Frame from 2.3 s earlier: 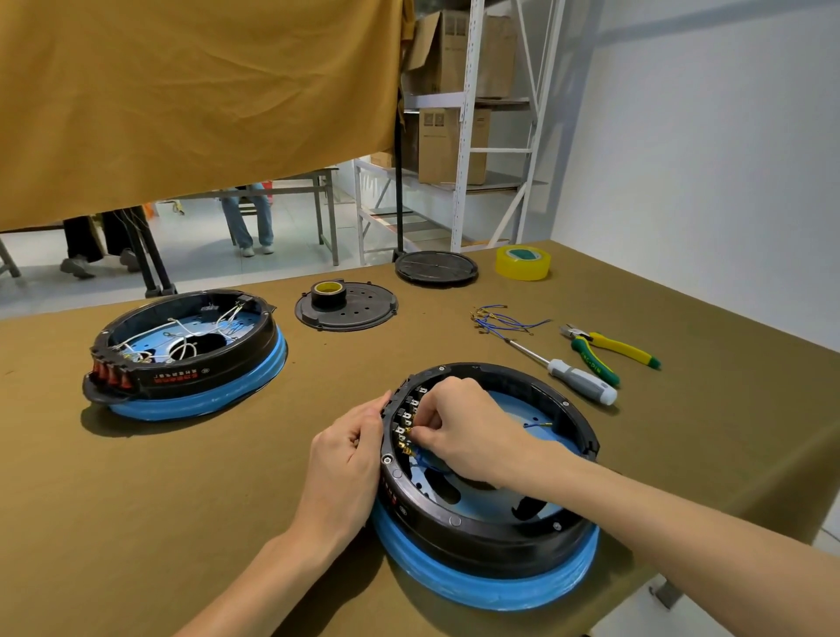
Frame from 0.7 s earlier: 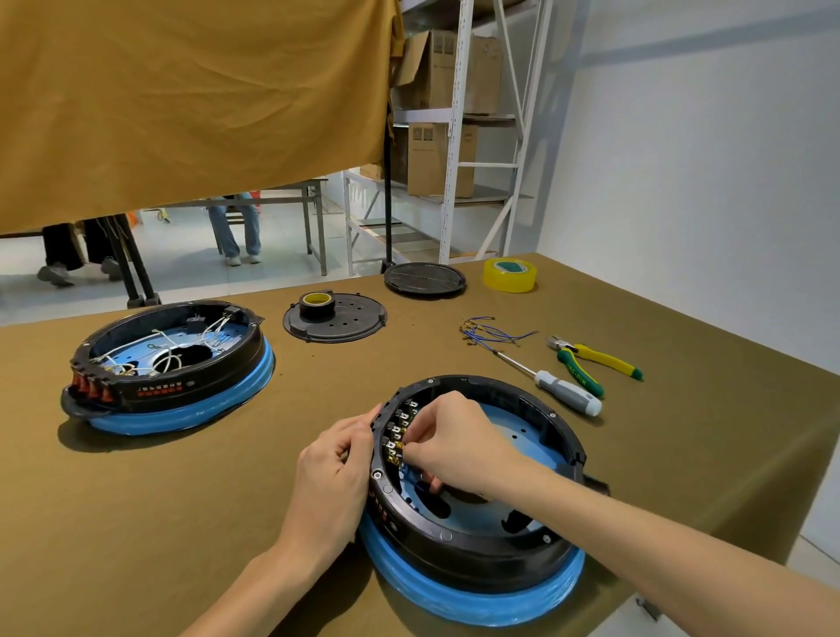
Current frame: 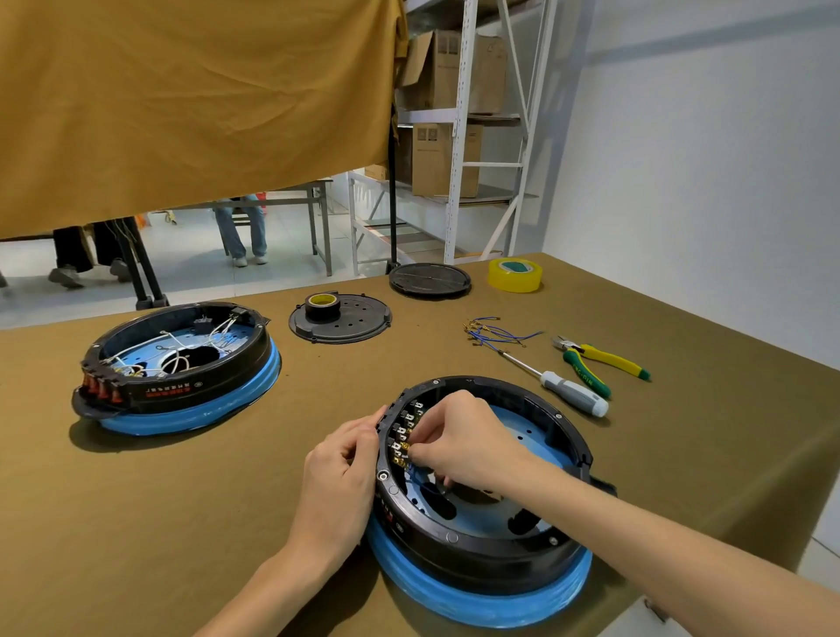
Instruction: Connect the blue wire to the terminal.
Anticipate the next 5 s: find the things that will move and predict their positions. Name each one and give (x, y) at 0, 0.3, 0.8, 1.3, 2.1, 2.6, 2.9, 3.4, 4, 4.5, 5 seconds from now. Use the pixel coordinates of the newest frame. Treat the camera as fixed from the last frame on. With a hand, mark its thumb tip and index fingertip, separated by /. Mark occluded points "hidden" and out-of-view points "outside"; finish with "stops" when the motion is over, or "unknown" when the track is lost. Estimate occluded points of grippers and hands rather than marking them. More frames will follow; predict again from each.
gray-handled screwdriver: (553, 382) (553, 382) (553, 382) (550, 378) (527, 362) (516, 431) (514, 433) (496, 393) (467, 363) (492, 383) (480, 377)
blue wire with brass connectors: (466, 454) (464, 454) (467, 451) (492, 476) stops
left hand: (372, 423)/(397, 409) (372, 424)/(400, 413) (367, 422)/(390, 401) (369, 414)/(388, 399) (378, 412)/(392, 391) (413, 457)/(395, 388) (420, 451)/(402, 387) (424, 436)/(403, 394) (421, 429)/(411, 406) (439, 444)/(405, 397) (433, 435)/(401, 408)
right hand: (416, 448)/(412, 453) (407, 442)/(406, 454) (415, 437)/(418, 443) (515, 334)/(510, 339) (481, 347)/(517, 380) (462, 435)/(526, 436) (456, 434)/(525, 434) (432, 423)/(505, 398) (407, 407)/(465, 367) (444, 422)/(505, 381) (436, 426)/(487, 381)

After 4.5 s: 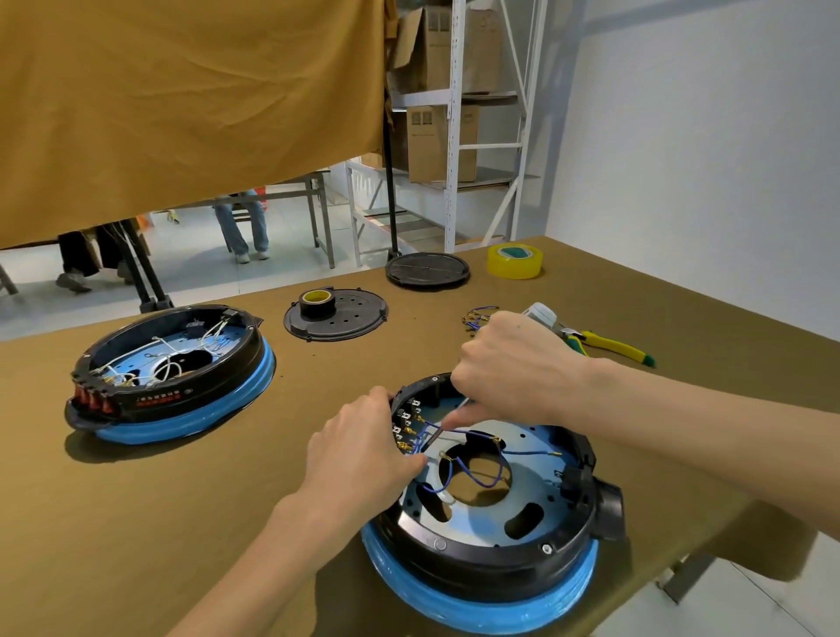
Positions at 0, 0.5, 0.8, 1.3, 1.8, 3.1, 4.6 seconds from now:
gray-handled screwdriver: (480, 384) (467, 379) (465, 378) (488, 390) (518, 392) (457, 354) (456, 379)
blue wire with brass connectors: (483, 483) (483, 483) (483, 483) (483, 483) (483, 483) (483, 483) (468, 463)
left hand: (432, 444)/(397, 397) (426, 435)/(392, 409) (420, 433)/(398, 413) (411, 441)/(391, 424) (416, 439)/(391, 418) (380, 421)/(374, 426) (379, 427)/(379, 432)
right hand: (435, 423)/(496, 379) (426, 428)/(477, 380) (422, 428)/(475, 382) (433, 430)/(493, 395) (455, 382)/(518, 399) (451, 357)/(435, 352) (403, 470)/(399, 466)

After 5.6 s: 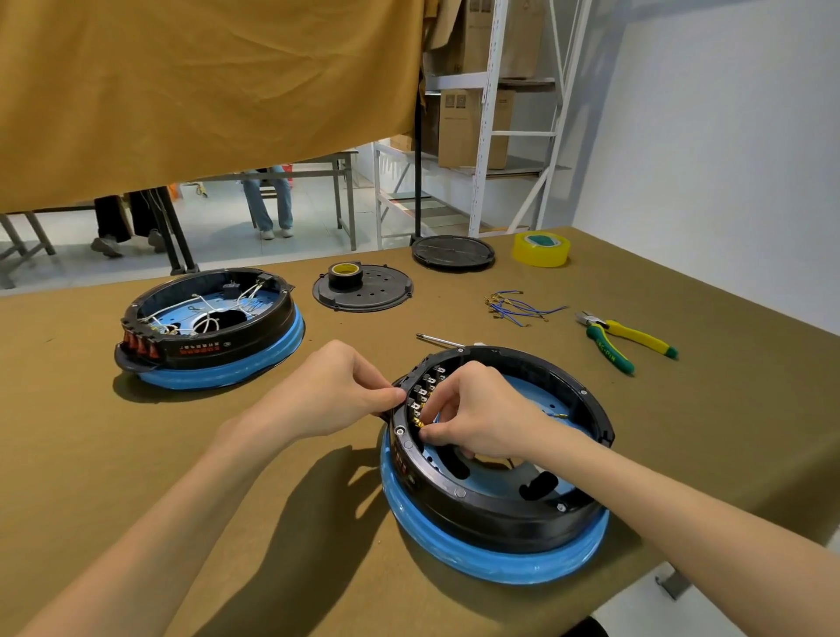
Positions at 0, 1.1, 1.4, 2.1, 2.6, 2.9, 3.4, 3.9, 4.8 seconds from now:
blue wire with brass connectors: (488, 423) (486, 423) (490, 422) (493, 425) (481, 425) (476, 426) (464, 442) (474, 423) (502, 438)
left hand: (405, 386)/(403, 396) (406, 385)/(404, 404) (407, 385)/(405, 405) (406, 389)/(404, 408) (417, 388)/(422, 384) (412, 390)/(419, 398) (416, 390)/(421, 367) (413, 390)/(424, 370) (473, 409)/(490, 379)
right hand: (418, 433)/(425, 426) (415, 419)/(415, 426) (416, 418)/(414, 427) (412, 419)/(413, 428) (430, 403)/(430, 408) (431, 401)/(429, 410) (448, 399)/(437, 398) (446, 392)/(450, 379) (544, 342)/(535, 350)

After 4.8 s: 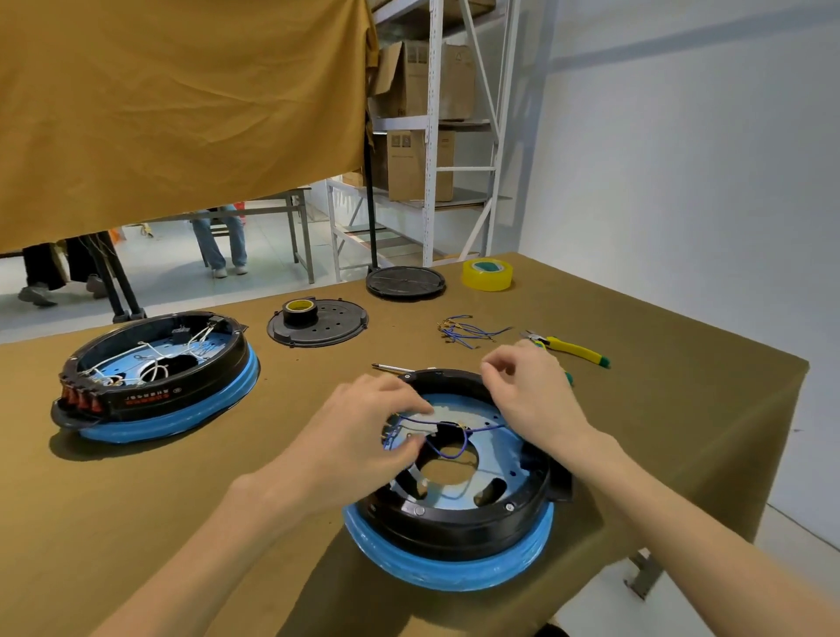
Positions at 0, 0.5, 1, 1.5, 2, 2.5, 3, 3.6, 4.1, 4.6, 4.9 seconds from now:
round black and blue appliance base with blue wires: (450, 474) (441, 476) (434, 474) (428, 474) (426, 474) (428, 474) (430, 475) (440, 465) (447, 459) stops
gray-handled screwdriver: (434, 376) (434, 376) (434, 376) (434, 376) (434, 376) (434, 376) (434, 376) (434, 376) (434, 376) (434, 363) (487, 368)
blue wire with brass connectors: (450, 456) (460, 438) (457, 432) (451, 453) (452, 451) (457, 451) (457, 451) (446, 462) stops
left hand: (421, 431)/(436, 401) (468, 439)/(478, 397) (492, 420)/(507, 418) (494, 452)/(499, 457) (494, 445)/(500, 453) (505, 448)/(499, 458) (509, 449)/(505, 453) (394, 392)/(406, 370) (389, 388)/(406, 363) stops
right hand: (485, 363)/(478, 371) (483, 371)/(473, 392) (479, 370)/(468, 389) (476, 367)/(468, 388) (476, 368)/(467, 385) (478, 367)/(469, 384) (477, 367)/(469, 383) (471, 356)/(478, 371) (459, 342)/(466, 341) (428, 359)/(432, 355) (482, 369)/(503, 373)

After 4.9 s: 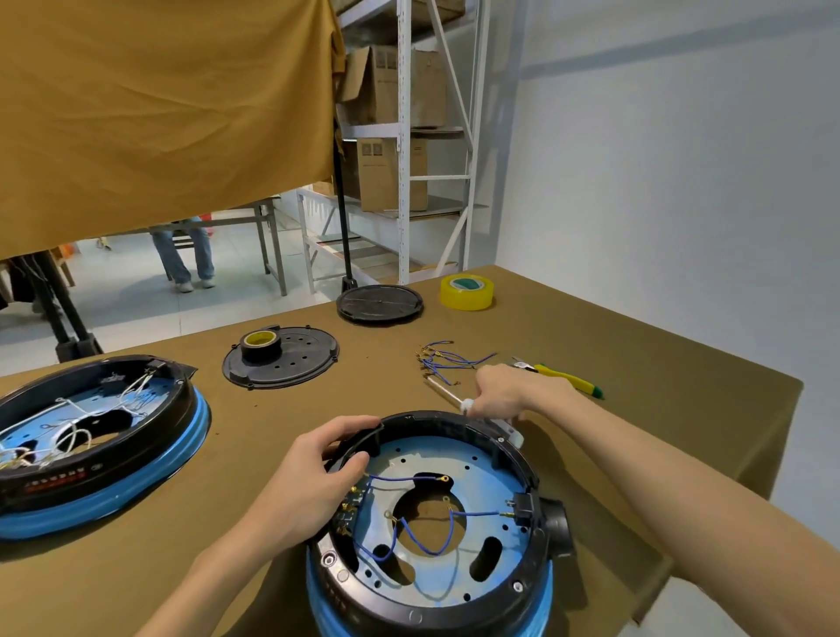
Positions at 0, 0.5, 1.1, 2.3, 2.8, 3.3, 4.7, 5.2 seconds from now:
gray-handled screwdriver: (472, 408) (484, 421) stops
blue wire with brass connectors: hidden (457, 363) (414, 345) (397, 422) (419, 421) (421, 451) (416, 472) (418, 471)
left hand: (363, 448)/(382, 417) (362, 450)/(382, 419) (362, 449)/(380, 418) (382, 411)/(386, 401) (402, 431)/(404, 410) (393, 439)/(392, 418) (342, 435)/(352, 466) (344, 434)/(337, 478)
right hand: (467, 409)/(490, 414) (434, 371)/(447, 370) (421, 353)/(418, 361) (398, 424)/(385, 422) (418, 421)/(406, 416) (409, 438)/(402, 462) (376, 470)/(380, 481) (376, 469)/(378, 479)

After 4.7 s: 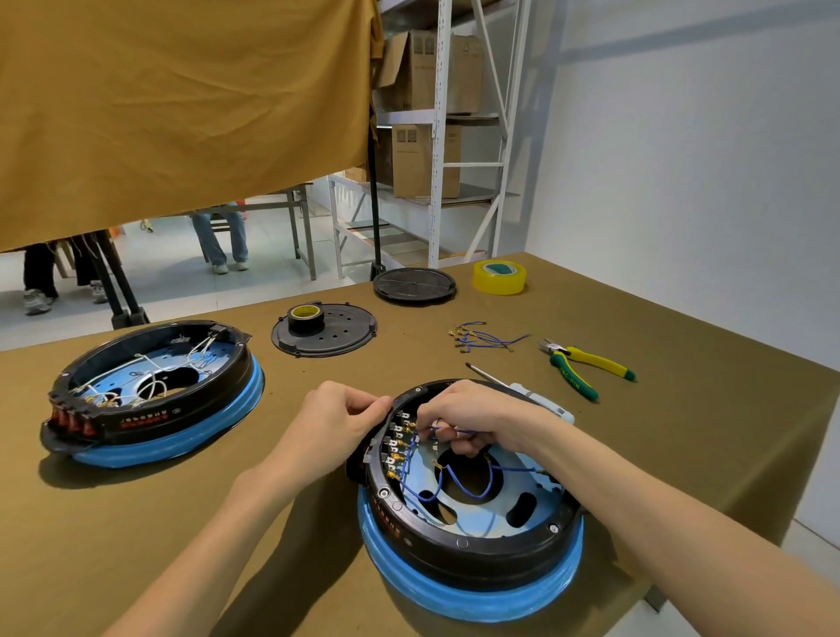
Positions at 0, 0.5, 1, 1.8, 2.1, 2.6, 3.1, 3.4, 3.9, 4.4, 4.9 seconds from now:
round black and blue appliance base with blue wires: (470, 494) (469, 494) (469, 494) (470, 493) (471, 496) (471, 496) (461, 493) (458, 492) stops
blue wire with brass connectors: (457, 432) (458, 431) (458, 430) (457, 434) (454, 406) (464, 422) (472, 442) (491, 455) stops
left hand: (391, 395)/(399, 423) (393, 393)/(385, 433) (392, 393)/(377, 436) (391, 396)/(389, 423) (419, 380)/(433, 376) (422, 370)/(438, 370) (507, 439)/(514, 445) (530, 448)/(537, 456) (535, 453)/(538, 459) (539, 457)/(540, 458) (540, 457)/(537, 467)
right hand: (420, 428)/(423, 438) (420, 427)/(422, 436) (416, 425)/(417, 434) (417, 424)/(419, 436) (427, 381)/(422, 396) (445, 384)/(424, 394) (520, 358)/(493, 390) (518, 362)/(496, 392) (511, 367)/(501, 396) (509, 369)/(504, 401) (520, 366)/(507, 396)

